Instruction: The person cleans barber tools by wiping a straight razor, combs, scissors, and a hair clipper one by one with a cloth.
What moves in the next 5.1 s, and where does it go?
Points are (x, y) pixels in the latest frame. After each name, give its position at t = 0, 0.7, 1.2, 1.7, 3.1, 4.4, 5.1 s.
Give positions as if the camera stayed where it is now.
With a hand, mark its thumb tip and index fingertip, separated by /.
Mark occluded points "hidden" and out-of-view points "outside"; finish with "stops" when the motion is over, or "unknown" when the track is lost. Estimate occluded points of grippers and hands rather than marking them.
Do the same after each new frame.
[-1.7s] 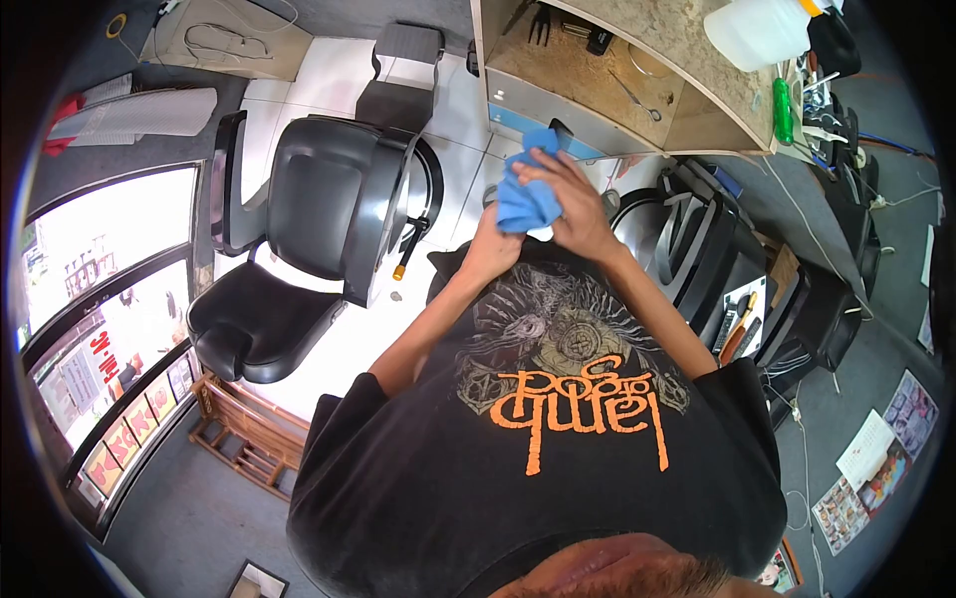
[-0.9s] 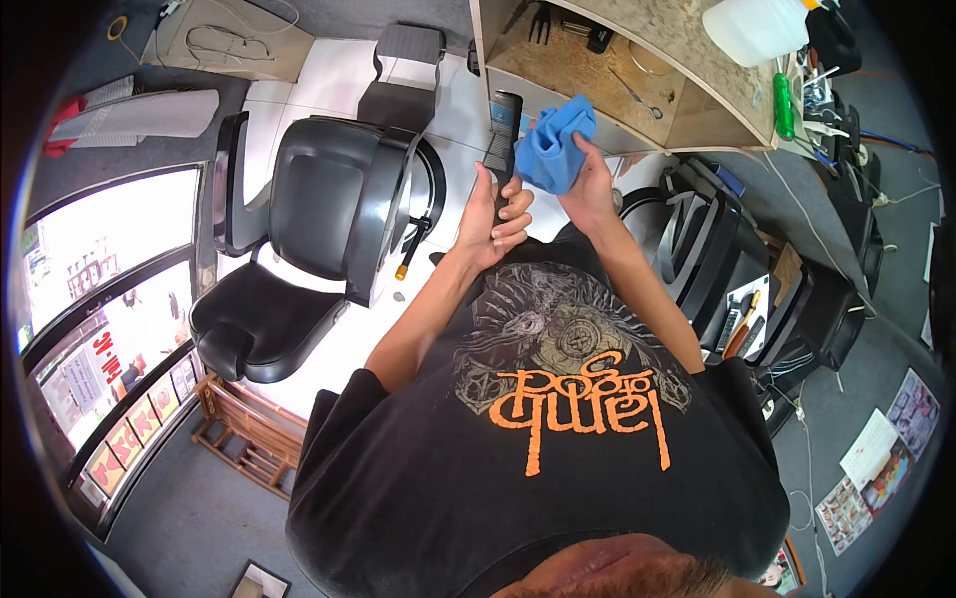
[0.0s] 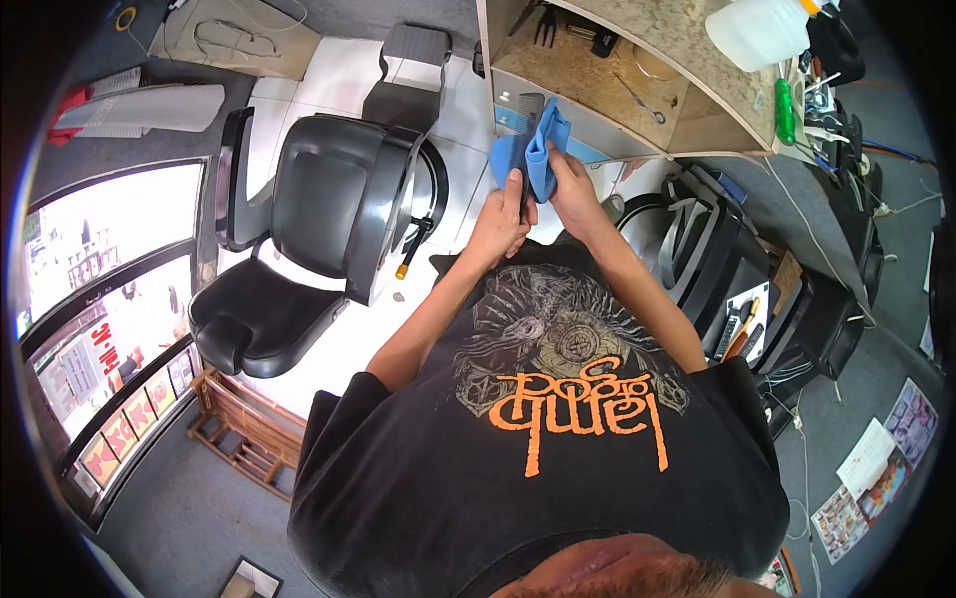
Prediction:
blue cloth: (538, 152) (580, 128) (537, 163) (531, 186) (565, 177) (535, 163) (593, 154)
black handled comb: (527, 154) (551, 178) (530, 167) (498, 145) (552, 140) (557, 129) (510, 134)
left hand: (513, 170)/(527, 223) (533, 191)/(535, 233) (515, 180)/(534, 218) (501, 145)/(517, 161) (508, 179)/(535, 188) (524, 186)/(519, 177) (489, 168)/(495, 172)
right hand: (551, 144)/(526, 148) (583, 119)/(567, 130) (537, 168)/(528, 182) (529, 194)/(520, 195) (563, 172)/(561, 163) (538, 177)/(533, 146) (623, 134)/(591, 122)

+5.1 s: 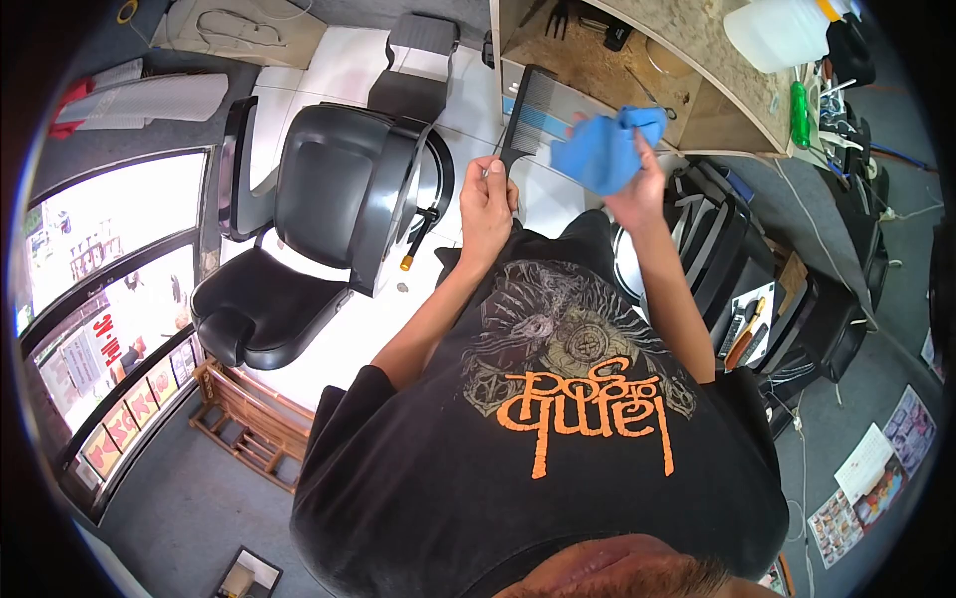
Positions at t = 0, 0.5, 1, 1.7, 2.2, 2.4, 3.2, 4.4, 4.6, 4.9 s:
blue cloth: (605, 149) (570, 158) (548, 167) (568, 196) (552, 187) (548, 196) (622, 160) (593, 175) (589, 160) (538, 155)
black handled comb: (521, 127) (492, 121) (509, 130) (500, 138) (514, 134) (500, 142) (415, 94) (547, 109) (548, 120) (560, 133)
left hand: (499, 161)/(505, 165) (478, 153)/(492, 156) (498, 159)/(507, 174) (510, 162)/(515, 175) (524, 175)/(522, 173) (475, 147)/(495, 150) (406, 131)/(422, 124) (530, 170)/(540, 168) (535, 171)/(538, 181) (545, 190)/(544, 201)
right hand: (636, 130)/(604, 116) (595, 146)/(567, 134) (538, 173)/(545, 158) (567, 193)/(559, 183) (541, 195)/(531, 181) (538, 207)/(530, 186) (657, 152)/(617, 137) (617, 138)/(543, 131) (608, 132)/(534, 125) (553, 131)/(532, 140)

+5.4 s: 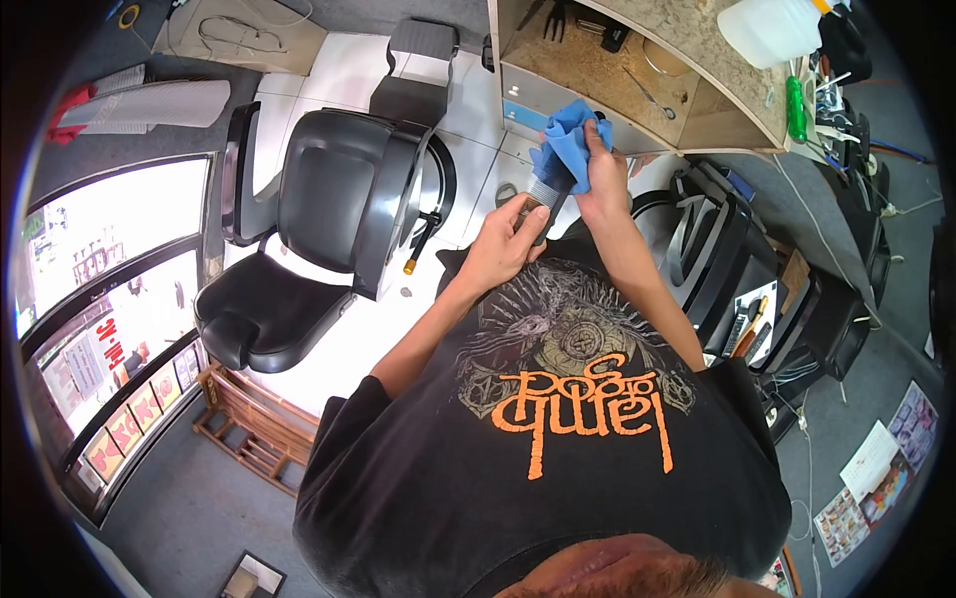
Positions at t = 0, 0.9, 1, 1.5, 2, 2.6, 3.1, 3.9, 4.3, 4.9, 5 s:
blue cloth: (569, 145) (672, 147) (654, 151) (661, 150) (620, 135) (555, 149) (634, 171) (823, 240) (893, 248) (868, 197) (879, 215)
black handled comb: (554, 182) (497, 144) (519, 132) (516, 141) (542, 144) (549, 165) (499, 129) (835, 196) (871, 194) hidden hidden
left hand: (547, 210)/(548, 222) (486, 197)/(486, 170) (482, 189)/(494, 168) (502, 185)/(499, 186) (517, 186)/(527, 187) (536, 206)/(530, 214) (480, 183)/(494, 189) (555, 183)/(557, 212) (529, 191)/(538, 201) (508, 196)/(516, 206) (507, 195)/(516, 203)
right hand: (589, 123)/(572, 122) (717, 140)/(688, 111) (702, 145)/(679, 116) (704, 140)/(672, 113) (646, 111)/(599, 101) (561, 121)/(559, 156) (635, 168)/(633, 126) (875, 248)/(864, 244) (922, 230)/(923, 233) (893, 159)/(900, 164) (910, 184)/(915, 186)

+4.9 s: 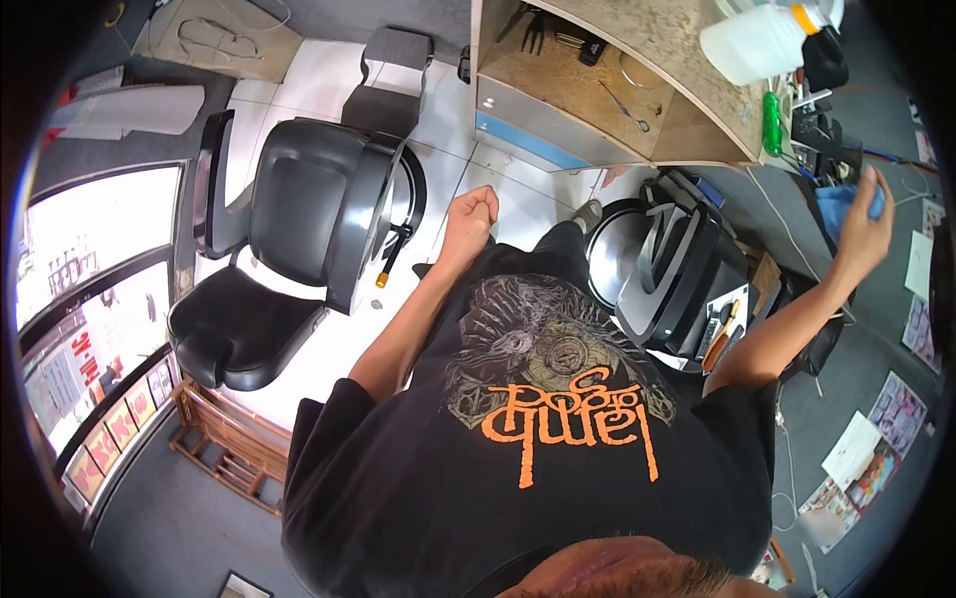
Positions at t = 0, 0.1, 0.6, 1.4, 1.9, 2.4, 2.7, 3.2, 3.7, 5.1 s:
blue cloth: (841, 206) (852, 224) (668, 232) (630, 243) (651, 253) (649, 241) (599, 229) (574, 184) (529, 198) (544, 186)
silver thinning scissors: (509, 24) (509, 24) (509, 24) hidden hidden (572, 63) (525, 141) (515, 200) hidden (523, 240)
left hand: (484, 210)/(492, 220) (483, 209)/(492, 218) (540, 57)/(525, 49) (523, 53)/(540, 39) (524, 64)/(543, 62) (552, 74)/(555, 66) (519, 133)/(528, 141) (519, 209)/(518, 194) (525, 226)/(527, 214) (533, 228)/(520, 230)
right hand: (868, 170)/(875, 174) (885, 194)/(890, 195) (689, 193)/(688, 180) (643, 220)/(651, 203) (693, 216)/(654, 193) (676, 204)/(640, 188) (629, 198)/(586, 189) (598, 158)/(551, 153) (534, 175)/(528, 179) (563, 162)/(552, 167)

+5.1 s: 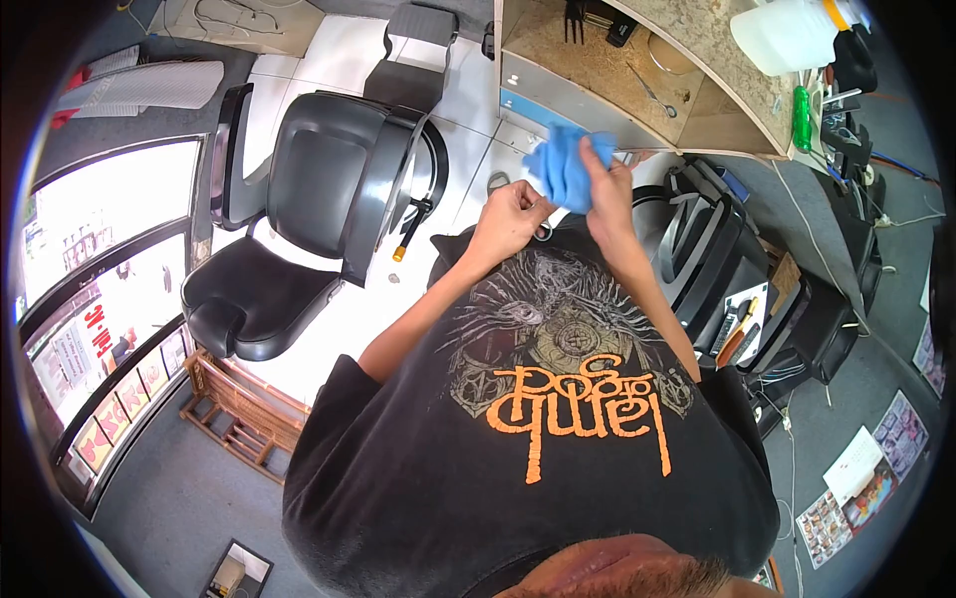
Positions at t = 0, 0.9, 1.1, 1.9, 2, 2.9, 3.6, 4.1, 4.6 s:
blue cloth: (566, 164) (559, 173) (640, 128) (562, 167) (616, 135) (579, 200) (625, 169) (553, 161) (608, 171)
silver thinning scissors: (542, 218) (529, 214) (540, 190) (540, 213) (551, 199) (538, 125) (533, 134) (522, 129) (491, 123)
left hand: (553, 207)/(540, 209) (539, 185)/(533, 213) (535, 189)/(528, 218) (550, 204)/(544, 203) (551, 206)/(539, 212) (530, 129)/(540, 146) (514, 130)/(538, 150) (502, 128)/(517, 151) (469, 128)/(491, 131)
right hand: (587, 141)/(575, 146) (582, 141)/(548, 155) (679, 123)/(650, 104) (591, 131)/(575, 136) (646, 121)/(627, 119) (577, 157)/(568, 162) (638, 133)/(611, 138) (600, 144)/(556, 134) (638, 143)/(594, 126)

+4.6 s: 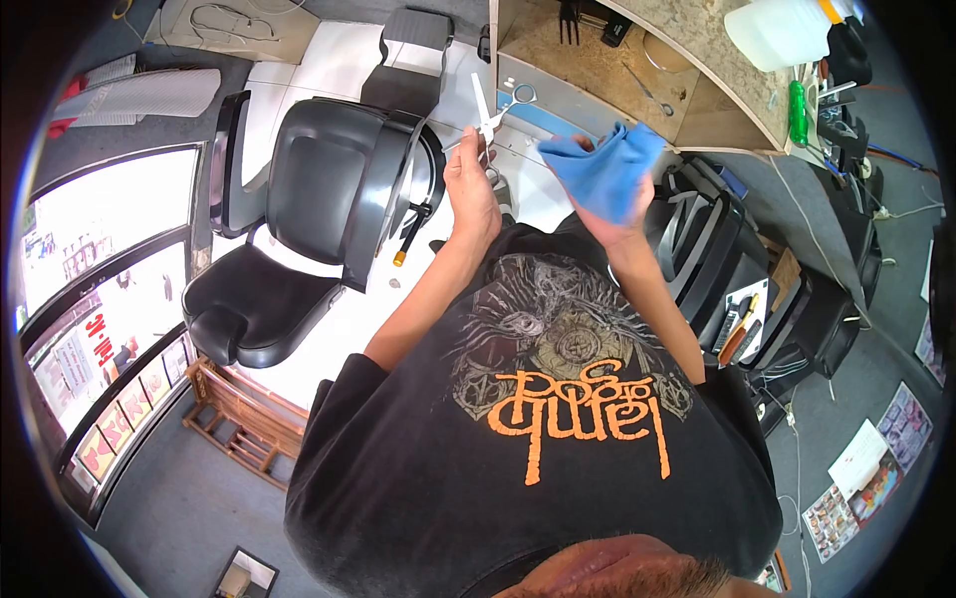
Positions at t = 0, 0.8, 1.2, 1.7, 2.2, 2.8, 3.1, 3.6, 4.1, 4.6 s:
blue cloth: (606, 170) (565, 176) (538, 180) (543, 160) (536, 179) (601, 162) (571, 154) (534, 176) (537, 185) (581, 150)
silver thinning scissors: (488, 126) (524, 134) (534, 141) (503, 132) (521, 148) (471, 139) (481, 147) (495, 158) (502, 157) (466, 139)
left hand: (467, 131)/(489, 134) (506, 137)/(515, 170) (513, 145)/(534, 160) (482, 130)/(504, 150) (511, 146)/(524, 172) (453, 137)/(479, 150) (476, 138)/(490, 157) (511, 155)/(514, 154) (513, 152)/(520, 151) (463, 130)/(473, 141)
right hand: (636, 142)/(592, 126) (566, 157)/(540, 148) (537, 149)/(534, 157) (584, 141)/(544, 137) (540, 149)/(534, 146) (628, 144)/(601, 129) (603, 124)/(559, 111) (530, 170)/(531, 150) (537, 180)/(533, 173) (598, 148)/(576, 137)

